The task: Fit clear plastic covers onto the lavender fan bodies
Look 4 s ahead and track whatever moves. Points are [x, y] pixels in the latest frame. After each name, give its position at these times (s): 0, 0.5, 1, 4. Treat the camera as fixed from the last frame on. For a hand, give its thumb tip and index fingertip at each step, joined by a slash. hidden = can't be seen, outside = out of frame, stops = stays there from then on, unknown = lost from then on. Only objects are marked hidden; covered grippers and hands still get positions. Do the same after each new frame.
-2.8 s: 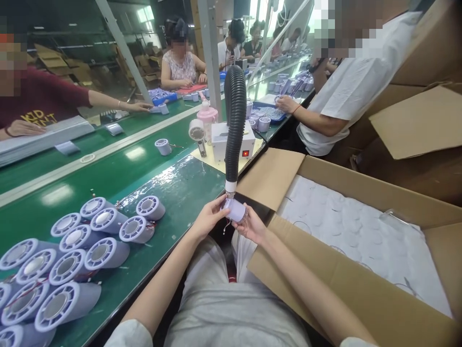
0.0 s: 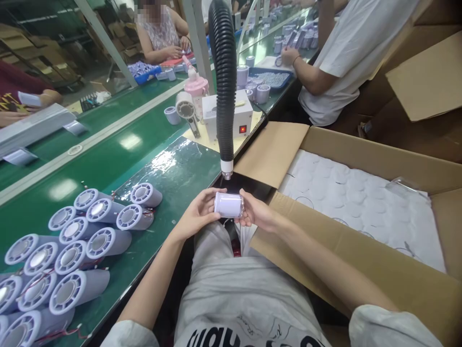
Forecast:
lavender fan body: [228, 205] [227, 237] [230, 255] [93, 167]
clear plastic cover: [235, 206] [235, 236] [238, 255] [96, 170]
left hand: [222, 215]/[223, 191] [228, 259]/[225, 218] [232, 281]/[231, 226] unknown
right hand: [238, 190]/[230, 208] [248, 220]/[233, 230] [252, 273]/[237, 238] [306, 187]/[281, 195]

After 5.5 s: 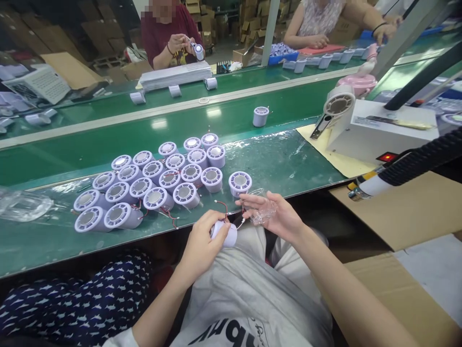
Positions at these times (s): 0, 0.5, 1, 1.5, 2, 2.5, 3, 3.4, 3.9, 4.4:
lavender fan body: [224, 233] [231, 228] [236, 219] [231, 221] [230, 260] [291, 245] [332, 257] [336, 265] [334, 270] [334, 275]
clear plastic cover: [261, 209] [258, 205] [260, 235] [262, 230] [264, 244] [315, 253] [342, 263] [346, 272] [345, 278] [346, 281]
left hand: [230, 223]/[229, 226] [236, 218]/[238, 221] [241, 211]/[240, 214] [234, 210]/[234, 212] [239, 232]/[243, 248] [305, 264]/[303, 236] [326, 277]/[335, 239] [327, 278]/[338, 241] [325, 299]/[345, 249] unknown
right hand: [261, 189]/[240, 196] [266, 189]/[245, 192] [256, 247]/[248, 221] [258, 236]/[251, 213] [267, 256]/[250, 232] [306, 262]/[310, 268] [353, 275]/[344, 265] [349, 296]/[351, 264] [352, 302]/[348, 264] [365, 297]/[348, 265]

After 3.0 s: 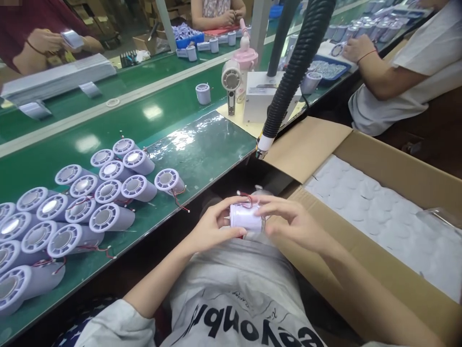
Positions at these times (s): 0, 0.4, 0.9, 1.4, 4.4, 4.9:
lavender fan body: [245, 217] [249, 222] [249, 226] [249, 230] [161, 97] [161, 97]
lavender fan body: [170, 181] [170, 181] [170, 181] [170, 181] [170, 181] [183, 185]
clear plastic cover: [255, 217] [259, 223] [259, 227] [260, 230] [164, 103] [164, 103]
left hand: [247, 234]/[250, 200] [246, 235]/[250, 201] [248, 252]/[252, 206] unknown
right hand: [261, 223]/[256, 218] [264, 240]/[258, 215] [265, 243]/[258, 215] [267, 236]/[260, 216] unknown

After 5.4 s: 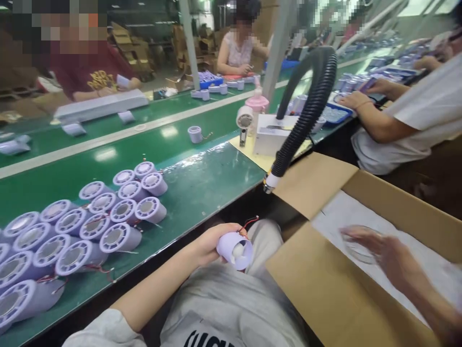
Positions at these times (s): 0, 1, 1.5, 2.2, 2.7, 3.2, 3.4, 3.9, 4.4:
lavender fan body: [235, 251] [245, 253] [252, 254] [258, 255] [259, 260] [258, 252] [264, 242] [269, 255] [274, 260]
clear plastic cover: [362, 247] [264, 251] [265, 257] [268, 257] [269, 262] [268, 255] [273, 246] [280, 257] [285, 264]
left hand: [240, 227]/[244, 237] [255, 252]/[256, 250] [256, 280]/[260, 242] [254, 281]/[260, 234] [252, 289]/[263, 241] [253, 275]/[260, 229] [258, 261]/[266, 224] [262, 280]/[273, 241] [264, 282]/[271, 236]
right hand: [386, 232]/[344, 244] [252, 268]/[253, 258] [265, 250]/[272, 262] [270, 273]/[267, 250] [272, 267]/[268, 248] [274, 242]/[266, 245] [275, 227]/[267, 241] [277, 233]/[270, 267] [283, 286]/[277, 254]

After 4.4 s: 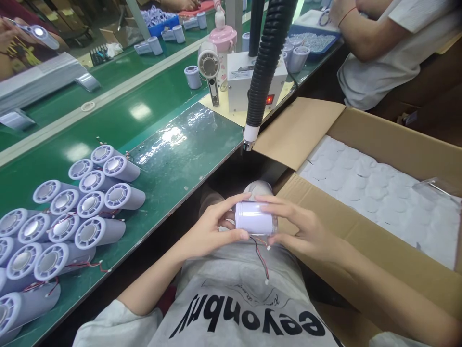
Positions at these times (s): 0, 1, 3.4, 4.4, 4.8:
lavender fan body: [253, 218] [249, 223] [145, 77] stops
lavender fan body: [105, 155] [105, 155] [211, 210] [239, 206] [244, 214]
clear plastic cover: [263, 219] [256, 225] [148, 82] stops
left hand: [249, 239]/[253, 195] [252, 231]/[255, 211] [212, 181]/[225, 198] [245, 219]/[243, 189] [245, 238]/[247, 191]
right hand: [268, 238]/[259, 211] [260, 235]/[250, 211] [259, 213]/[245, 196] [255, 222]/[248, 202] [260, 226]/[252, 202]

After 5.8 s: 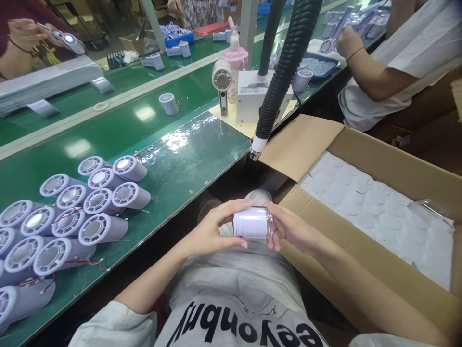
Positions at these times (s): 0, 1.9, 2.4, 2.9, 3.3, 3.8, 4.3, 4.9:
lavender fan body: [250, 223] [142, 114] [159, 110] stops
lavender fan body: [92, 166] hidden hidden [142, 169] [236, 215] [248, 214] [250, 219] [250, 223]
clear plastic cover: [261, 224] [145, 118] [161, 114] stops
clear plastic cover: hidden hidden hidden [285, 210] [259, 209] [257, 213] [260, 220] [260, 222]
left hand: [248, 250]/[254, 203] [145, 115]/[138, 110] unknown

